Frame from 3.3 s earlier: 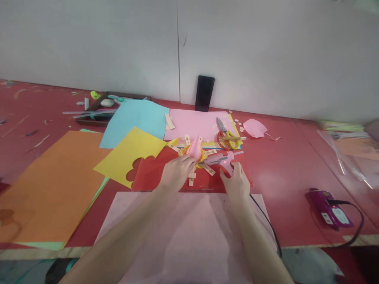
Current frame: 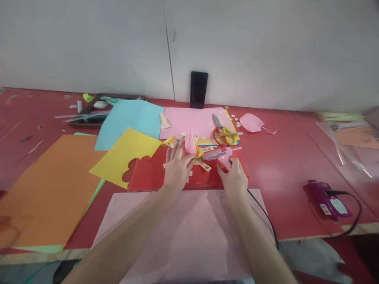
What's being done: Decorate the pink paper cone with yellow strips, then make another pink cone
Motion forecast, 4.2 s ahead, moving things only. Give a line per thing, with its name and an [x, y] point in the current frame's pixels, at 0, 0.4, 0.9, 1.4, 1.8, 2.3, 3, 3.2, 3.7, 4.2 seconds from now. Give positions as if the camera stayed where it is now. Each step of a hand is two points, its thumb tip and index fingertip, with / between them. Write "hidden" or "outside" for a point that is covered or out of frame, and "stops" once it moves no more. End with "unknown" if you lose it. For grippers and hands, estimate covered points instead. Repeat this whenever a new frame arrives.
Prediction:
pink hot glue gun: [224, 155] [225, 155] [228, 155] [234, 154] [233, 153] [236, 152] [235, 153] [235, 153] [235, 154] [224, 155]
beige paper strips: hidden hidden hidden [181, 173] [178, 172] [184, 171] [194, 175] stops
left hand: [194, 159]/[194, 158] [194, 159]/[194, 159] [195, 159]/[193, 158] [185, 137]/[190, 131] [195, 139]/[197, 133] [193, 132]/[192, 130] [194, 136]/[192, 135] [190, 142]/[187, 132] [184, 153]/[184, 153] [189, 160]/[189, 161]
right hand: [219, 165]/[228, 161] [220, 165]/[228, 161] [221, 164]/[231, 159] [227, 163]/[238, 158] [227, 163]/[237, 159] [228, 161]/[238, 159] [228, 161]/[238, 158] [228, 161]/[237, 158] [227, 162]/[237, 158] [220, 165]/[227, 159]

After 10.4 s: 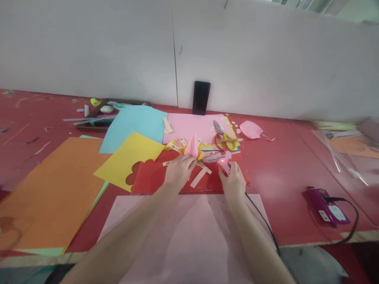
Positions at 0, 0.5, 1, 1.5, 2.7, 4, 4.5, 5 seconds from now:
pink hot glue gun: [224, 159] [224, 159] [225, 159] [234, 158] [258, 155] stops
left hand: [195, 162]/[195, 163] [195, 162]/[194, 163] [194, 162]/[195, 163] [196, 161]/[196, 158] [185, 156]/[183, 148] [188, 157]/[186, 155] [192, 162]/[191, 163] [192, 161]/[191, 163]
right hand: [222, 168]/[226, 165] [222, 168]/[226, 164] [219, 168]/[227, 164] [227, 165]/[237, 162] [207, 155]/[203, 156] [203, 161]/[199, 162] stops

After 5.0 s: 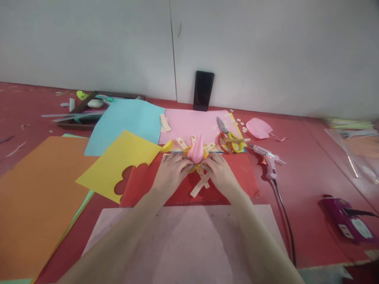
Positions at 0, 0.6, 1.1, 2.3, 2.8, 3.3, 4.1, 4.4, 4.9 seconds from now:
pink paper cone with yellow trim and strips: [197, 152] [195, 150] [195, 149] [205, 117] [205, 121] [219, 117] [238, 110] stops
beige paper strips: [200, 185] [200, 185] [200, 185] [193, 152] [202, 159] stops
left hand: [192, 166]/[191, 167] [186, 160]/[189, 157] [179, 156]/[181, 145] [178, 155]/[178, 143] [184, 157]/[185, 149] [183, 158]/[188, 154] [191, 165]/[196, 160] [188, 165]/[192, 165] [174, 158]/[176, 154]
right hand: [205, 165]/[201, 168] [211, 160]/[204, 157] [217, 156]/[210, 153] [245, 107]/[239, 116] [239, 109]/[235, 116] unknown

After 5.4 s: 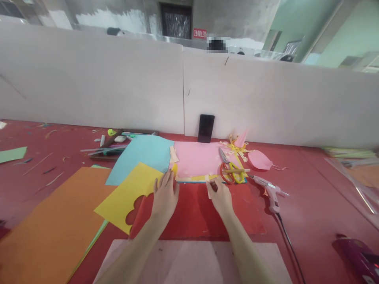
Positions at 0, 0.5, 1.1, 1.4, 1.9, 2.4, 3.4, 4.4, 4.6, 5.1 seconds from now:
yellow paper sheet with flower cutout: [129, 195] [130, 195] [141, 185] [142, 185] [136, 157] [141, 162] [104, 181] stops
light blue paper sheet: [142, 156] [142, 156] [142, 156] [142, 156] [142, 156] [159, 159] [137, 165] stops
beige paper strips: [210, 187] [209, 189] [209, 190] [209, 190] [210, 189] [208, 188] [203, 183] [170, 155] [171, 157] [174, 154]
small yellow paper scrap: [175, 170] [180, 179] [178, 184] stops
left hand: [177, 183]/[174, 172] [178, 184]/[181, 179] [138, 184]/[123, 183] [131, 183]/[128, 178] [119, 160]/[118, 157] [131, 164]/[125, 159] [197, 180]/[199, 172] [177, 166]/[174, 157] [177, 166]/[176, 160] [177, 167]/[177, 160]
right hand: [208, 183]/[208, 187] [207, 184]/[207, 188] [207, 185]/[208, 188] [207, 185]/[208, 188] [207, 184]/[208, 187] [207, 184]/[207, 187] [205, 182]/[205, 186] [203, 185]/[203, 183] [203, 185]/[203, 184] [246, 187]/[245, 186]

